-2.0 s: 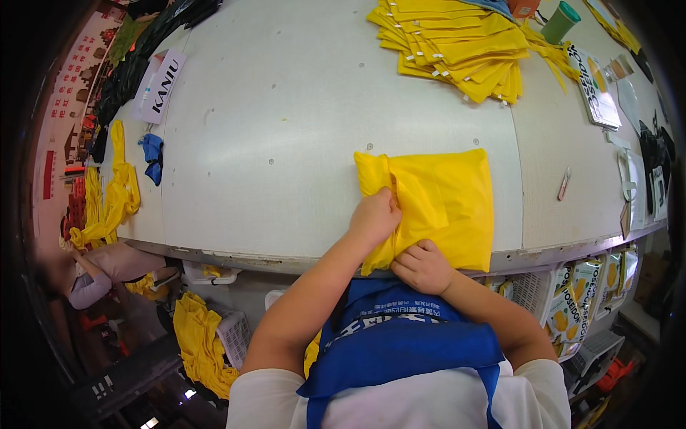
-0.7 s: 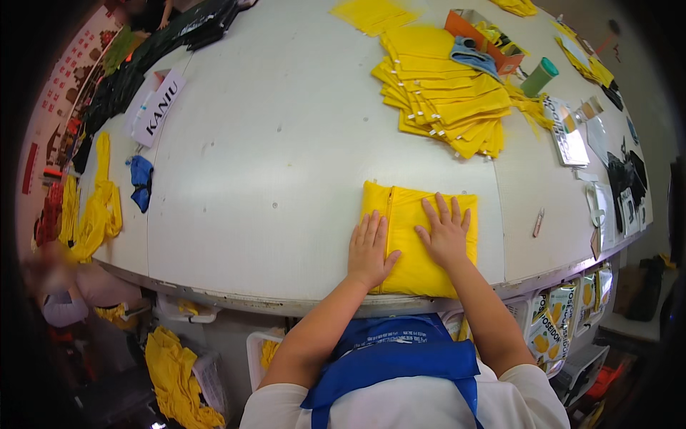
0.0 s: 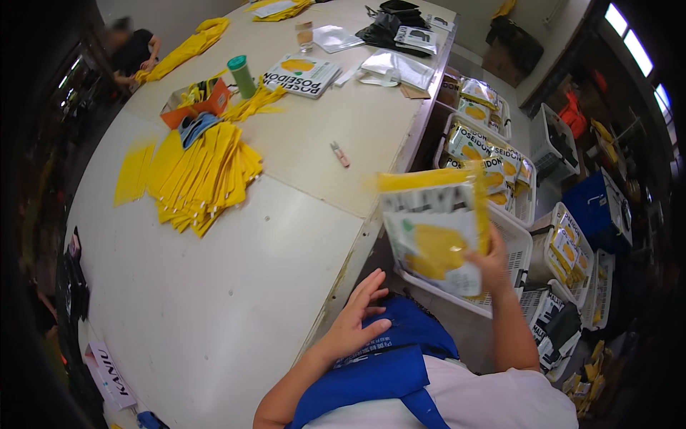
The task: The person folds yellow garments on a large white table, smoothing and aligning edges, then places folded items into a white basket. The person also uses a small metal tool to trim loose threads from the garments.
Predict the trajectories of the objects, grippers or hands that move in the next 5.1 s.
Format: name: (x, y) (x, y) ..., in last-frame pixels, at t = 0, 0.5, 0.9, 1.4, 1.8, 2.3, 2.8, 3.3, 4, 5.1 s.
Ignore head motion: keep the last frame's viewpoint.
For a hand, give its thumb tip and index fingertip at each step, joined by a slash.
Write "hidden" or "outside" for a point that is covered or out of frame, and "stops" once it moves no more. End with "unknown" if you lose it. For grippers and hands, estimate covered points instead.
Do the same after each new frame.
yellow packaged garment pouch: (434, 233) (483, 248) hidden hidden hidden hidden hidden hidden hidden hidden
yellow hooded raincoat: hidden hidden hidden (415, 414) (414, 408) outside hidden hidden (133, 333) (150, 350)
left hand: (386, 320)/(378, 273) (386, 293)/(376, 274) (395, 363)/(385, 364) (404, 378)/(392, 392) (412, 374)/(412, 375) (427, 423)/(413, 425) outside unknown
right hand: (463, 253)/(471, 221) (489, 266)/(494, 263) (424, 259)/(418, 255) (404, 302)/(402, 296) (382, 321)/(383, 313) outside unknown

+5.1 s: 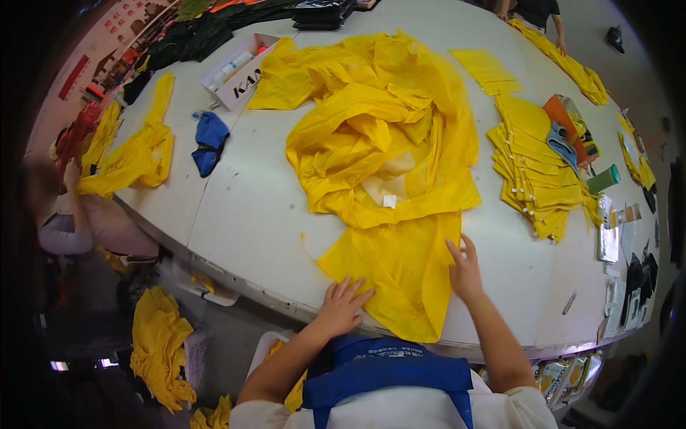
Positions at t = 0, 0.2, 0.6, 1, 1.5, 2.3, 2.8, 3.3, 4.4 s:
yellow hooded raincoat: (381, 161) (390, 164) (398, 176) (398, 177) (398, 181) (401, 195) (402, 187) (404, 193) (392, 183)
left hand: (354, 307)/(365, 290) (350, 292)/(359, 283) (329, 291)/(327, 290) (341, 292)/(330, 293) (338, 293)/(330, 292) (399, 331)/(397, 305) (413, 314)/(427, 296) (399, 276)/(401, 250) (407, 324)/(407, 309)
right hand: (454, 263)/(449, 242) (459, 261)/(449, 246) (489, 246)/(486, 241) (429, 321)/(432, 301) (440, 328)/(440, 326) (404, 250)/(403, 246) (480, 287)/(495, 279) (426, 320)/(419, 305) (421, 282)/(435, 278)

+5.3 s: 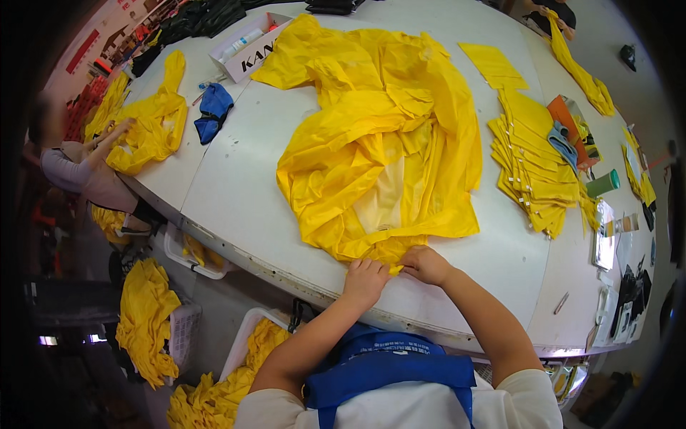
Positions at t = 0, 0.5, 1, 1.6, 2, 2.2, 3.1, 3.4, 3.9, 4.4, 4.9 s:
yellow hooded raincoat: (381, 145) (376, 141) (379, 126) (375, 122) (373, 134) (375, 144) (390, 165) (389, 169) (390, 172) (417, 189) (399, 182)
left hand: (390, 274)/(385, 269) (380, 262)/(378, 253) (378, 246)/(374, 239) (369, 247)/(370, 242) (358, 256)/(361, 248) (360, 269)/(363, 261) (413, 278)/(418, 273) (426, 287)/(422, 283) (412, 283)/(408, 281) (447, 353)/(454, 348) (329, 233)/(322, 214)
right hand: (404, 274)/(400, 265) (402, 257)/(402, 247) (403, 249)/(401, 233) (411, 248)/(404, 231) (413, 257)/(412, 248) (414, 271)/(415, 265) (442, 279)/(439, 265) (438, 285)/(437, 278) (441, 289)/(446, 287) (453, 217)/(463, 207) (371, 274)/(368, 243)

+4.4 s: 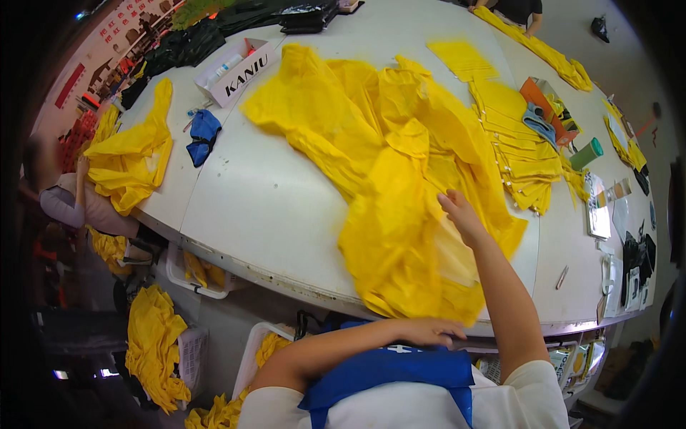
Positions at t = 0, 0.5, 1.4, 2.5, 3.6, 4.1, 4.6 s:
yellow hooded raincoat: (397, 182) (378, 178) (338, 172) (351, 153) (295, 195) (296, 199) (336, 185)
left hand: (447, 337)/(455, 332) (319, 233)/(311, 216) (287, 256)/(289, 242) (307, 159)/(301, 147) (310, 245)/(284, 228) (334, 224)/(306, 215) (351, 217)/(355, 212)
right hand: (435, 205)/(446, 196) (362, 266)/(356, 237) (438, 302)/(430, 295) (443, 177)/(446, 142) (310, 222)/(295, 208) (306, 200)/(309, 198) (392, 185)/(386, 181)

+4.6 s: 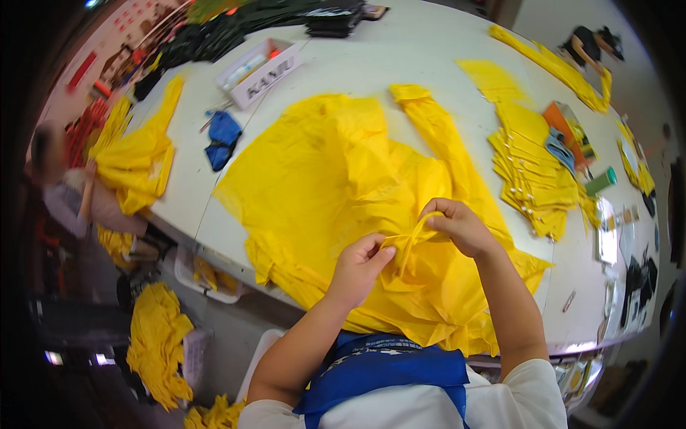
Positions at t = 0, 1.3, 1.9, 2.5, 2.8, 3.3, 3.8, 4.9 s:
yellow hooded raincoat: (375, 214) (402, 219) (386, 213) (383, 213) (360, 214) (324, 228) (335, 218) (312, 214)
small metal thread snips: (568, 301) hidden (454, 267) (489, 243) (434, 244) (336, 262) (336, 259) (327, 237)
left hand: (390, 249)/(394, 244) (425, 279)/(425, 274) (425, 281)/(423, 275) (424, 282)/(425, 277) (395, 252)/(391, 250) (292, 281)/(279, 271) (314, 275)/(300, 265) (318, 249)/(313, 247)
right hand: (431, 219)/(424, 212) (519, 264)/(509, 252) (441, 282)/(459, 269) (457, 262)/(458, 226) (422, 266)/(412, 245) (351, 271)/(362, 266) (346, 268)/(357, 265) (335, 256)/(348, 248)

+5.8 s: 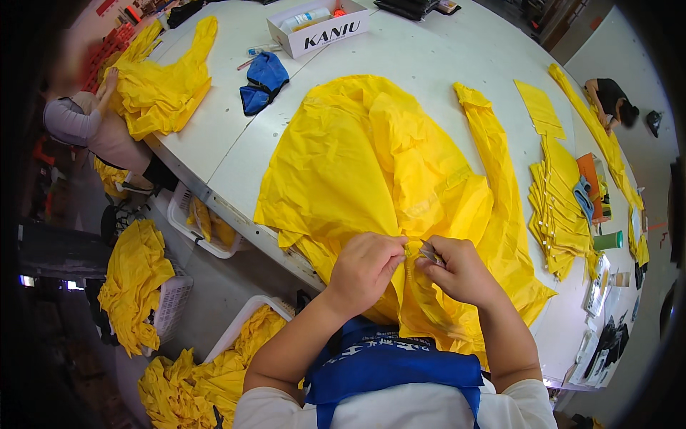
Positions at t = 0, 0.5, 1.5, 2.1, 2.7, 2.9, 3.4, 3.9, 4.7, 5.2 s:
yellow hooded raincoat: (394, 204) (394, 204) (399, 206) (399, 213) (403, 215) (409, 217) (409, 218) (449, 232) (440, 233) (439, 235)
small metal thread snips: (431, 254) (433, 257) (449, 267) (448, 271) (479, 268) (445, 283) (453, 281) (549, 328) (555, 333) (555, 333)
left hand: (400, 257)/(398, 252) (403, 261)/(404, 256) (425, 272)/(418, 250) (425, 284)/(415, 279) (425, 285)/(412, 282) (420, 285)/(413, 281) (423, 287)/(414, 283) (388, 271)/(385, 261) (317, 149)/(329, 149) (307, 154)/(315, 151)
right hand: (419, 265)/(431, 262) (422, 268)/(432, 266) (427, 273)/(430, 264) (450, 288)/(458, 271) (476, 279)/(480, 267) (449, 297)/(458, 281) (458, 287)/(462, 273) (548, 324)/(554, 327) (483, 313)/(492, 291) (485, 374)/(487, 371)

